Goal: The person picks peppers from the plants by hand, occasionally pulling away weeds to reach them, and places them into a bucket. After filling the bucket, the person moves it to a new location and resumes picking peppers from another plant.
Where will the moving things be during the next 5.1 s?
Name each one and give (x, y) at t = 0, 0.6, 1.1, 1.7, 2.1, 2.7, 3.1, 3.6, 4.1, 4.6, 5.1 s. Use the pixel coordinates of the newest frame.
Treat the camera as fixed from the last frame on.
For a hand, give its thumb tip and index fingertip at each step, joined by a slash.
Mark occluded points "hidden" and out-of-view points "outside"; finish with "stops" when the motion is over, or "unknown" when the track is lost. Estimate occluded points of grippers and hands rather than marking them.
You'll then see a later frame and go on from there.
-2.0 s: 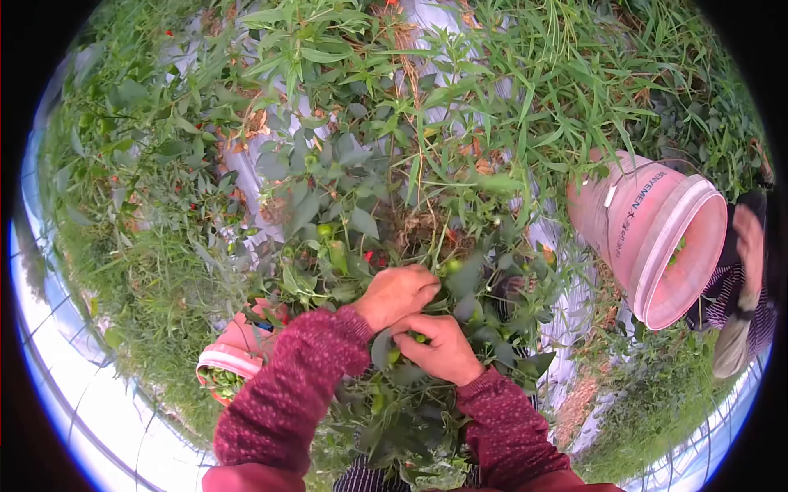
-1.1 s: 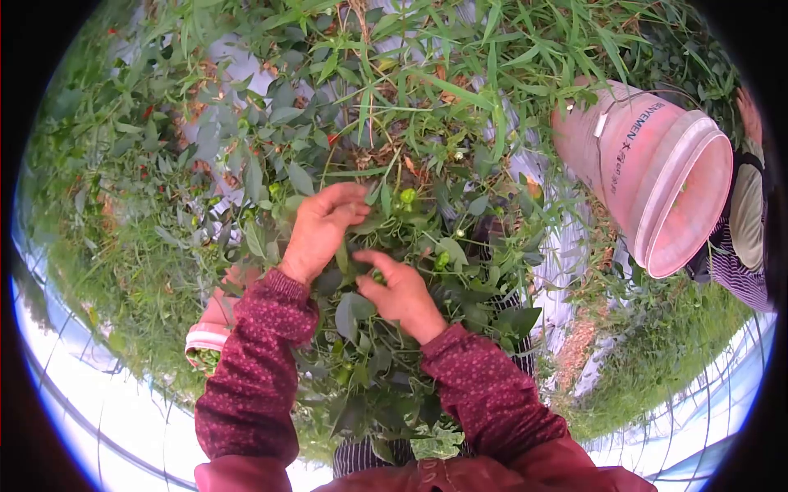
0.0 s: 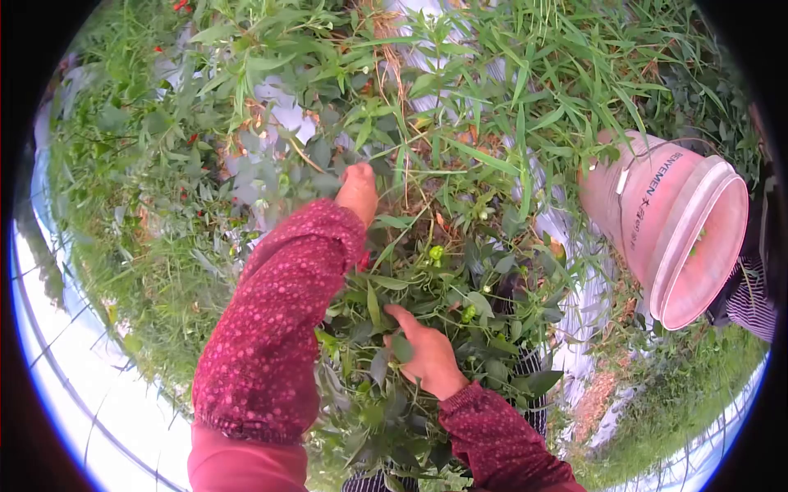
tall leafy weed: (256, 68) (262, 70) (258, 228) (364, 441) (518, 379) (412, 299) (192, 147) stops
handful of green peppers: hidden hidden hidden hidden hidden hidden (382, 337) (386, 332) (349, 359) (316, 297) (304, 270)
small handful of red peppers: hidden hidden (423, 222) (341, 292) (297, 329) hidden hidden hidden (306, 298) hidden hidden
left hand: (359, 205)/(355, 192) (359, 192)/(366, 178) (427, 234)/(418, 226) (491, 340)/(496, 311) (308, 329)/(316, 318) (365, 281)/(363, 266) (307, 268)/(302, 255) (302, 277)/(299, 274) (300, 290)/(302, 284) (310, 296)/(313, 288) (315, 294)/(315, 291)
right hand: (390, 344)/(392, 307) (398, 349)/(392, 307) (404, 309)/(415, 272) (466, 280)/(459, 257) (499, 285)/(498, 256) (438, 286)/(428, 272) (365, 337)/(362, 316) (368, 333)/(365, 312) (332, 331)/(332, 309) (324, 265)/(326, 253) (286, 263)/(298, 262)

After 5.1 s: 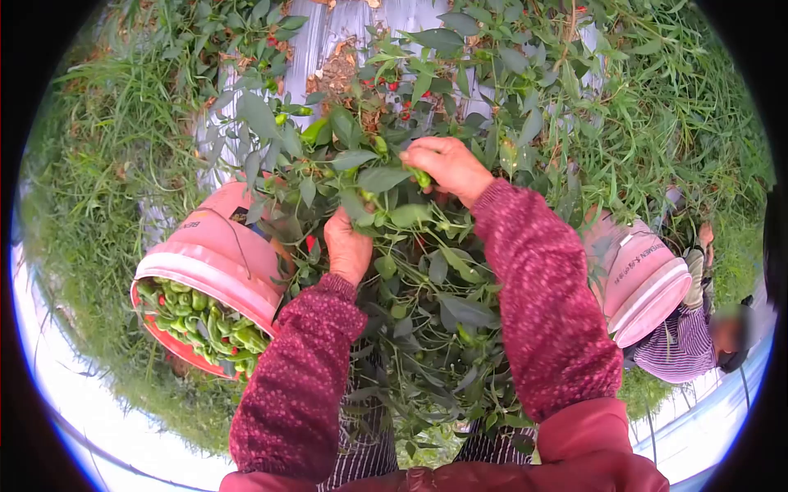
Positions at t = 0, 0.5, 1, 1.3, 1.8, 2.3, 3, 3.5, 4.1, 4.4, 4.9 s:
handful of green peppers: (421, 177) (413, 169) (391, 200) (419, 224) (199, 385) hidden hidden hidden hidden hidden hidden
left hand: (367, 210)/(367, 205) (368, 225)/(375, 206) (381, 222)/(381, 206) (381, 219)/(380, 207) (382, 219)/(381, 209) (373, 221)/(378, 205) (378, 206)/(377, 196) (375, 271)/(382, 265) (414, 258)/(411, 256) (448, 216)/(446, 213) (480, 216)/(478, 215)
right hand: (406, 157)/(403, 163) (407, 182)/(394, 160) (393, 217)/(382, 188) (419, 240)/(424, 219) (215, 405)/(188, 372) (353, 156)/(346, 148) (425, 155)/(404, 134) (477, 274)/(470, 264) (513, 245)/(510, 227) (518, 239)/(513, 226) (509, 242)/(500, 230)

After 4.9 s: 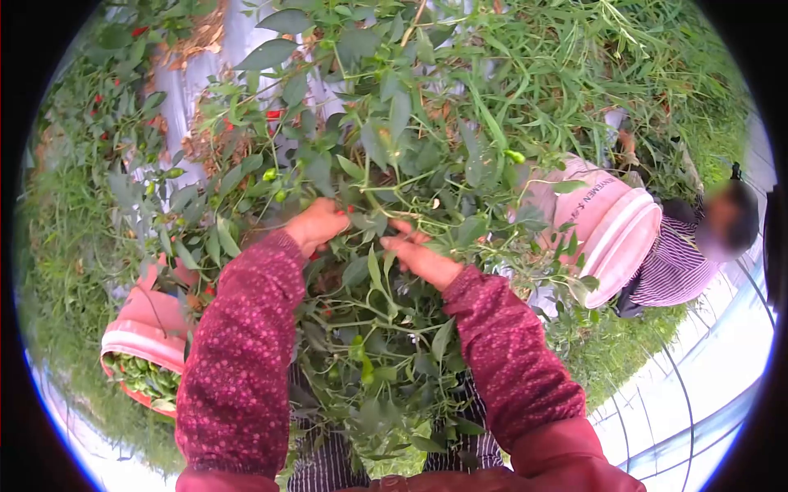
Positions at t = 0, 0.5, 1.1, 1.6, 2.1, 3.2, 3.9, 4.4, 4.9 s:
small handful of red peppers: (345, 212) (341, 309) (344, 333) (347, 354) (364, 301) (192, 413) hidden hidden hidden
left hand: (349, 222)/(352, 219) (338, 302)/(337, 287) (346, 324)/(349, 307) (350, 344)/(341, 343) (359, 321)/(361, 288) (220, 401)/(218, 391) (312, 261)/(309, 254) (274, 279)/(272, 274) (307, 259)/(301, 259)
right hand: (381, 241)/(382, 227) (377, 256)/(374, 246) (325, 304)/(309, 280) (370, 262)/(346, 279) (403, 263)/(376, 288) (365, 281)/(364, 297) (326, 339)/(330, 326) (342, 334)/(348, 319) (362, 314)/(367, 293)

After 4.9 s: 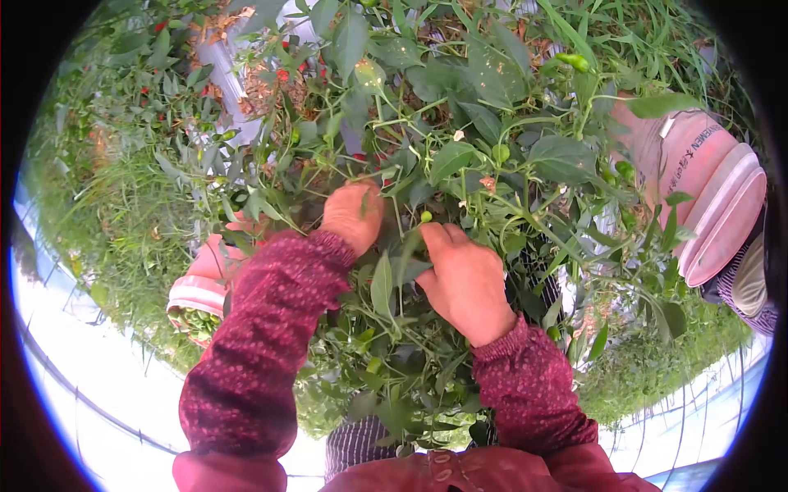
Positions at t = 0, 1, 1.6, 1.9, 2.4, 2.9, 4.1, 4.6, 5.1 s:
handful of red peppers with leaves: hidden (339, 245) (375, 243) (369, 253) (449, 291) (478, 246) (508, 337) (426, 253) (359, 310)
left hand: (371, 202)/(366, 203) (315, 290)/(325, 273) (355, 305)/(362, 283) (361, 304)/(362, 288) (351, 284)/(363, 274) (314, 238)/(328, 234) (367, 250)/(370, 242) (361, 295)/(368, 265) (343, 226)/(339, 217)
right hand: (422, 267)/(428, 241) (394, 232)/(387, 219) (357, 265)/(363, 235) (350, 271)/(366, 257) (408, 250)/(400, 251) (471, 230)/(443, 208) (482, 337)/(467, 338) (417, 270)/(421, 256) (373, 317)/(369, 306)

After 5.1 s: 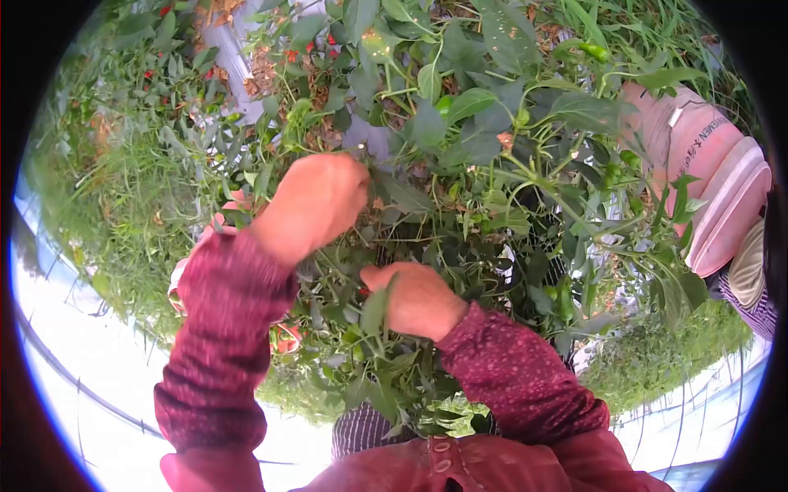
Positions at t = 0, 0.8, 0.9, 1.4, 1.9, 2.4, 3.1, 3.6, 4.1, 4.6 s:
handful of red peppers with leaves: (366, 290) (340, 283) (339, 283) (339, 281) (343, 281) (340, 286) (316, 333) hidden hidden hidden
handful of red and green peppers: hidden hidden hidden hidden hidden hidden (364, 256) (386, 263) (400, 268) hidden
left hand: (351, 201)/(347, 192) (355, 220)/(348, 209) (372, 207)/(364, 196) (386, 178)/(379, 175) (381, 206)/(388, 198) (346, 237)/(350, 204) (370, 278)/(377, 252) (373, 264)/(372, 260) (385, 284)/(390, 263) (413, 272)/(417, 259)
right hand: (381, 296)/(376, 285) (351, 318)/(354, 316) (353, 321)/(359, 322) (357, 311)/(355, 302) (357, 309)/(356, 299) (351, 319)/(348, 295) (345, 325)/(345, 318) (349, 335)/(350, 337) (355, 321)/(353, 314) (362, 333)/(365, 330)

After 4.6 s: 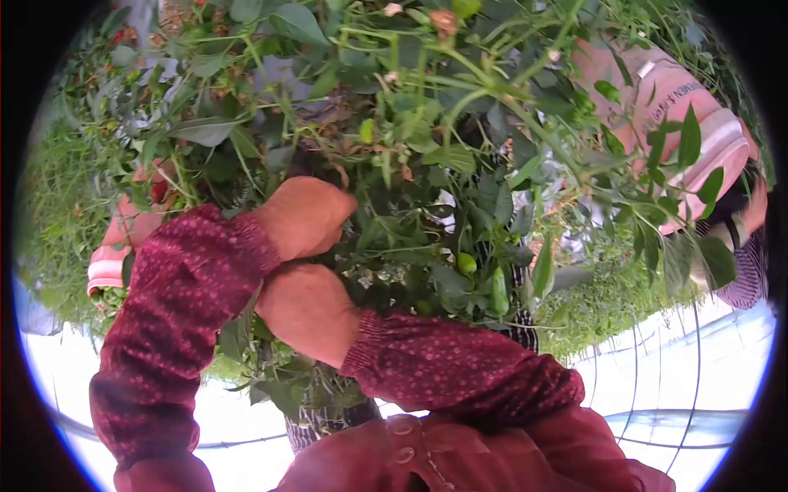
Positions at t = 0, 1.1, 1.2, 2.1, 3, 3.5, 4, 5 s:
left hand: (330, 229)/(335, 213) (362, 182)/(356, 174) (369, 191)/(368, 178) unknown
right hand: (276, 312)/(280, 308) (310, 301)/(323, 304) (308, 307)/(322, 308) unknown

